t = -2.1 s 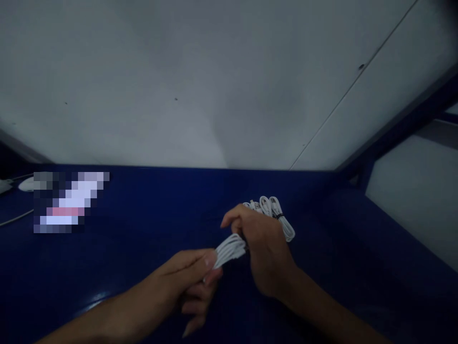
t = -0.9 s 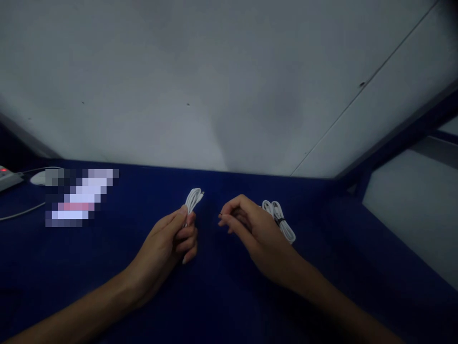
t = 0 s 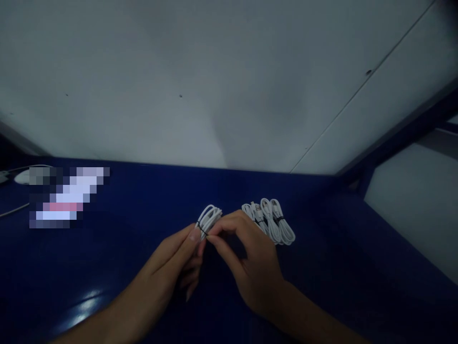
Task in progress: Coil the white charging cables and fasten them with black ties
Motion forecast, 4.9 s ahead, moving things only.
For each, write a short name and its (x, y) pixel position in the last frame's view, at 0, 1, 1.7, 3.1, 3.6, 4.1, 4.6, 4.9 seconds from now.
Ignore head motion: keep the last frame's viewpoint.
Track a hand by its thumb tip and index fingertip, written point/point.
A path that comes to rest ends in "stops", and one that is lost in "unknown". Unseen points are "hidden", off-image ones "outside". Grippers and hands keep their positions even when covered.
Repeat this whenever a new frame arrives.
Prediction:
coiled white charging cable: (205, 226) (206, 230) (202, 233) (203, 235) (212, 241) (214, 245) (213, 236) (212, 235)
black twist tie: (203, 229) (200, 236) (198, 237) (200, 240) (204, 246) (204, 253) (207, 237) hidden
left hand: (201, 230)/(200, 258) (206, 247)/(201, 264) (196, 229)/(193, 257) (200, 235)/(199, 261) (197, 243)/(204, 244) (193, 253)/(199, 239) (218, 247)/(219, 231) (214, 246)/(217, 230)
right hand: (213, 235)/(210, 239) (207, 247)/(210, 244) (198, 254)/(202, 210) (204, 244)/(194, 252) (206, 242)/(212, 261) (210, 251)/(218, 265) (213, 231)/(214, 248) (210, 235)/(210, 247)

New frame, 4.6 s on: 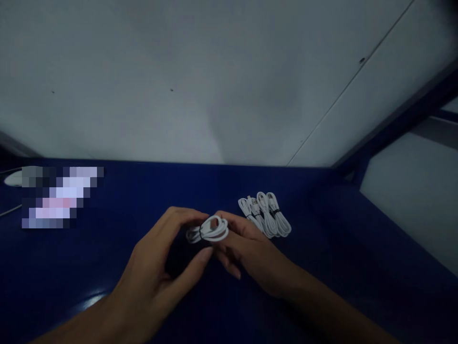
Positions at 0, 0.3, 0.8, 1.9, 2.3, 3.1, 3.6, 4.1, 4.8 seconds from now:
coiled white charging cable: (207, 231) (206, 230) (201, 232) (211, 239) (211, 230) (210, 225) (213, 242) (203, 231) (204, 225)
black twist tie: (200, 232) hidden hidden (207, 232) hidden hidden hidden (208, 229) (207, 225)
left hand: (211, 242)/(213, 226) (209, 241)/(211, 225) (206, 237)/(209, 230) (196, 237)/(212, 226) (208, 242)/(211, 238) (192, 234)/(213, 223) (199, 242)/(212, 234) (208, 236)/(204, 234) (204, 228)/(207, 219)
right hand: (206, 226)/(208, 243) (203, 230)/(204, 242) (206, 227)/(209, 244) (213, 225)/(216, 241) (213, 229)/(217, 244) (216, 222)/(217, 236) (208, 227)/(212, 241) (210, 228)/(212, 243) (213, 221)/(210, 230)

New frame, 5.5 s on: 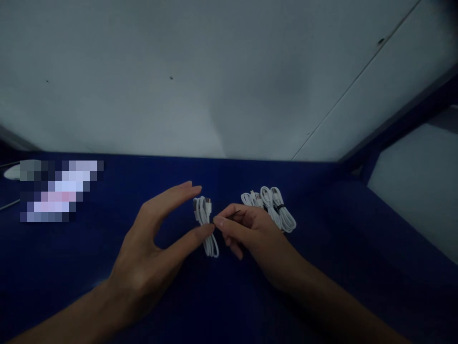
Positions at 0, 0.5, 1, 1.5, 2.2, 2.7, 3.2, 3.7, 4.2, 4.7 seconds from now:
coiled white charging cable: (206, 226) (213, 238) (201, 221) (200, 217) (202, 226) (201, 217) (199, 219) (205, 221) (201, 222) (202, 227)
left hand: (197, 226)/(199, 197) (198, 244)/(210, 237) (210, 235)/(205, 226) (206, 226)/(204, 213) (204, 227)/(210, 216) (204, 223)/(209, 210) (203, 229)/(206, 223) (205, 231)/(209, 210) (201, 225)/(209, 210) (204, 222)/(210, 205)
right hand: (210, 219)/(213, 230) (208, 222)/(210, 230) (215, 221)/(213, 230) (236, 200)/(214, 220) (211, 222)/(213, 239) (211, 224)/(210, 235) (210, 225)/(211, 234) (211, 223)/(217, 229) (210, 226)/(209, 229) (214, 220)/(217, 229)

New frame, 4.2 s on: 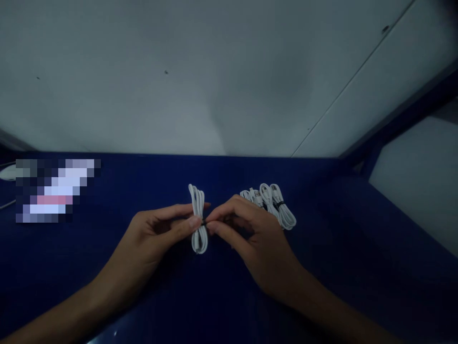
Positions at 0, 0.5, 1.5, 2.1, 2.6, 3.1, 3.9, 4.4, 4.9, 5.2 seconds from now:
coiled white charging cable: (198, 220) (199, 224) (204, 226) (208, 231) (212, 238) (217, 236) (211, 229) (212, 244) (218, 226) (220, 219)
black twist tie: (203, 223) (204, 222) (205, 227) (205, 232) hidden hidden (206, 228) (206, 246) (210, 229) (214, 222)
left hand: (199, 223)/(207, 207) (201, 219)/(208, 202) (206, 234)/(211, 212) (205, 230)/(210, 206) (209, 235)/(214, 203) (212, 235)/(214, 202) (207, 227)/(213, 211) (209, 239)/(220, 212) (212, 233)/(222, 207) (215, 237)/(222, 212)
right hand: (207, 223)/(206, 227) (211, 217)/(215, 227) (203, 233)/(213, 232) (198, 247)/(209, 224) (196, 249)/(203, 229) (200, 247)/(206, 237) (203, 238)/(198, 225) (204, 270)/(193, 238) (204, 241)/(205, 226) (206, 231)/(210, 222)

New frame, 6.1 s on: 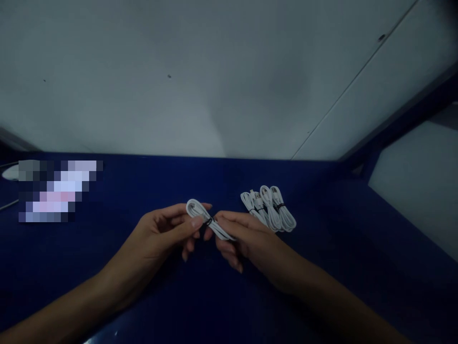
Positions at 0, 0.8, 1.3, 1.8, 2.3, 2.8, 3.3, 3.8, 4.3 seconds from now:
coiled white charging cable: (210, 221) (204, 216) (202, 219) (203, 226) (201, 229) (205, 234) stops
black twist tie: (210, 221) (206, 215) (205, 219) (208, 229) (211, 234) (213, 238) (210, 234) stops
left hand: (203, 218)/(211, 211) (208, 221)/(208, 230) (205, 220)/(214, 218) (210, 224)/(214, 231) (211, 234)/(217, 229) (217, 240)/(222, 230) (219, 247)/(220, 230) (217, 255)/(217, 234) (215, 258)/(215, 237)
right hand: (213, 213)/(209, 242) (205, 224)/(194, 252) (206, 224)/(197, 246) (205, 228)/(197, 258) (204, 232)/(198, 258) (205, 238)/(205, 265) (209, 231)/(210, 268) (213, 233)/(218, 265) (214, 232)/(216, 267)

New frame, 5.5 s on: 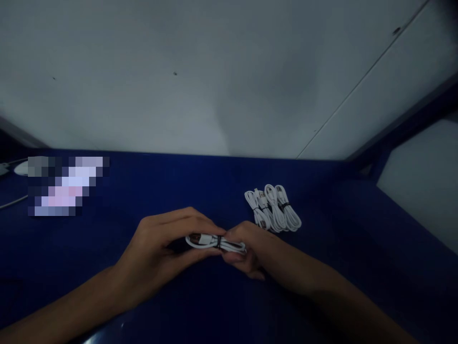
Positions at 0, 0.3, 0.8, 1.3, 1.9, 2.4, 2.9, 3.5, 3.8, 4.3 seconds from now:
coiled white charging cable: (216, 243) (215, 248) (218, 250) (209, 235) (211, 238) (212, 237) (210, 243) (211, 244) (210, 242) (209, 236)
black twist tie: (219, 242) (218, 247) (219, 251) (213, 234) (213, 235) (213, 235) (210, 242) (211, 243) (210, 240) (211, 235)
left hand: (222, 250)/(229, 237) (214, 255)/(225, 246) (212, 255)/(229, 247) (219, 244)/(219, 233) (211, 236)/(214, 239) (218, 244)/(228, 234) (217, 251)/(223, 247) (216, 256)/(228, 248) (216, 251)/(221, 246) (219, 247)/(221, 228)
right hand: (220, 243)/(244, 263) (223, 248)/(244, 266) (227, 243)/(247, 263) (215, 218)/(222, 259) (218, 215)/(220, 258) (217, 216)/(232, 257) (213, 219)/(229, 260) (211, 219)/(227, 265) (214, 219)/(222, 265) (215, 216)/(239, 260)

